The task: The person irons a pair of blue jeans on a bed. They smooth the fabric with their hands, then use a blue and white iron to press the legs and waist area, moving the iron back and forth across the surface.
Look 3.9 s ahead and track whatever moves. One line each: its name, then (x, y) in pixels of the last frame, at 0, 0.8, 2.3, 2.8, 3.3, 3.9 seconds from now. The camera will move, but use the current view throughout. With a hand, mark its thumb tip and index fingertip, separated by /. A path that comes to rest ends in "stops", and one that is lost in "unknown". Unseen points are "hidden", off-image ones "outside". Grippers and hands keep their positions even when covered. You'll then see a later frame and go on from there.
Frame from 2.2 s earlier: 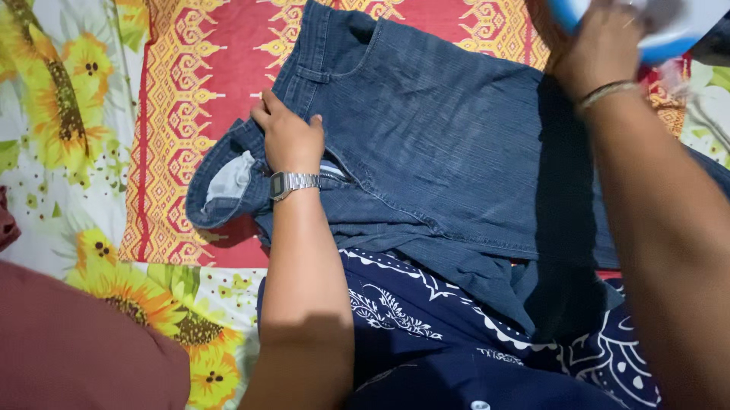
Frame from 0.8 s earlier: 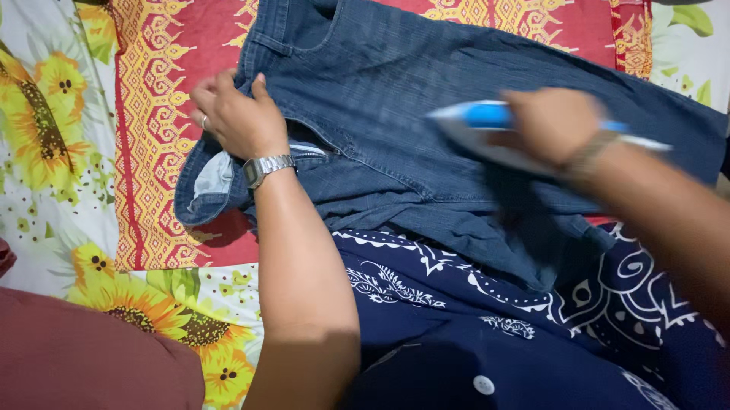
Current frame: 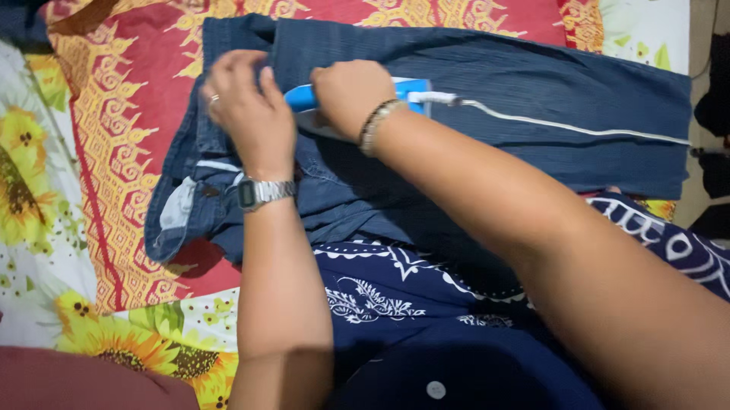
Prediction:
blue and white iron: (348, 108) (524, 99) (386, 36) (526, 73) (362, 117) (471, 113)
left hand: (266, 76)/(255, 61) (367, 111)/(342, 66) (292, 82)/(264, 50) (312, 113)/(294, 80) (278, 136)/(245, 106) (274, 129)/(226, 119)
right hand: (324, 121)/(335, 97) (497, 110)/(525, 81) (363, 39)/(383, 15) (495, 76)/(524, 44) (341, 131)/(352, 105) (451, 127)/(463, 96)

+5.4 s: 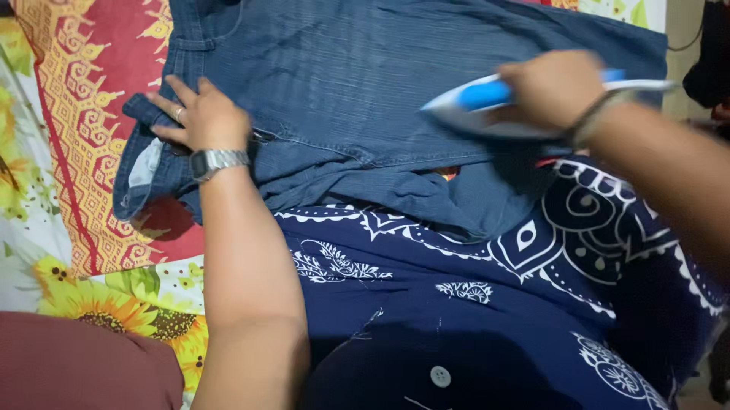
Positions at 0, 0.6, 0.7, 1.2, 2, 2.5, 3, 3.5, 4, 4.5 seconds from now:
blue and white iron: (511, 105) (461, 95) (428, 83) (420, 121) (518, 86) (526, 65) (509, 41) (482, 108) (454, 33) (433, 36)
blue jeans: (359, 102) (360, 104) (359, 109) (352, 106) (383, 122) stops
left hand: (237, 113)/(206, 79) (378, 190)/(359, 171) (379, 191)/(359, 174) (329, 136)/(322, 156) (378, 124)/(358, 74) (393, 128)/(368, 70) (387, 119)/(348, 65) (378, 104)/(341, 58) (365, 105)/(338, 59) (359, 107)/(337, 57)
right hand: (493, 119)/(506, 84) (440, 111)/(457, 83) (404, 94)/(422, 67) (396, 139)/(409, 107) (479, 99)/(507, 70) (492, 71)/(524, 39) (477, 45)/(510, 14) (452, 121)/(474, 92) (427, 36)/(456, 2) (402, 39)/(426, 11)

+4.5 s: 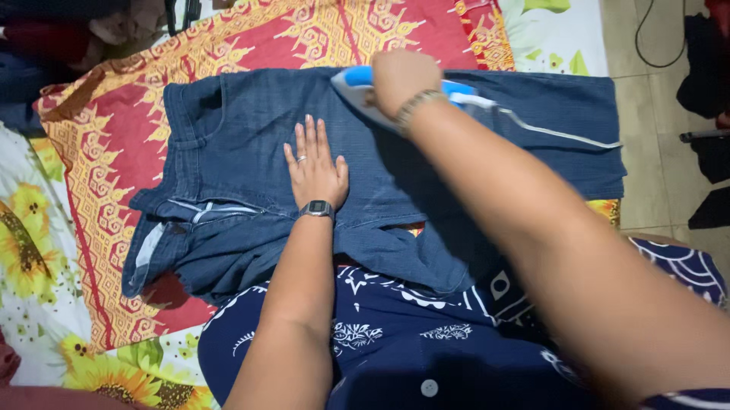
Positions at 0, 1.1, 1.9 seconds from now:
blue and white iron: (394, 98) (396, 116) (470, 101)
right hand: (368, 103)/(386, 79) (372, 121)/(389, 101) (443, 110)/(470, 83)

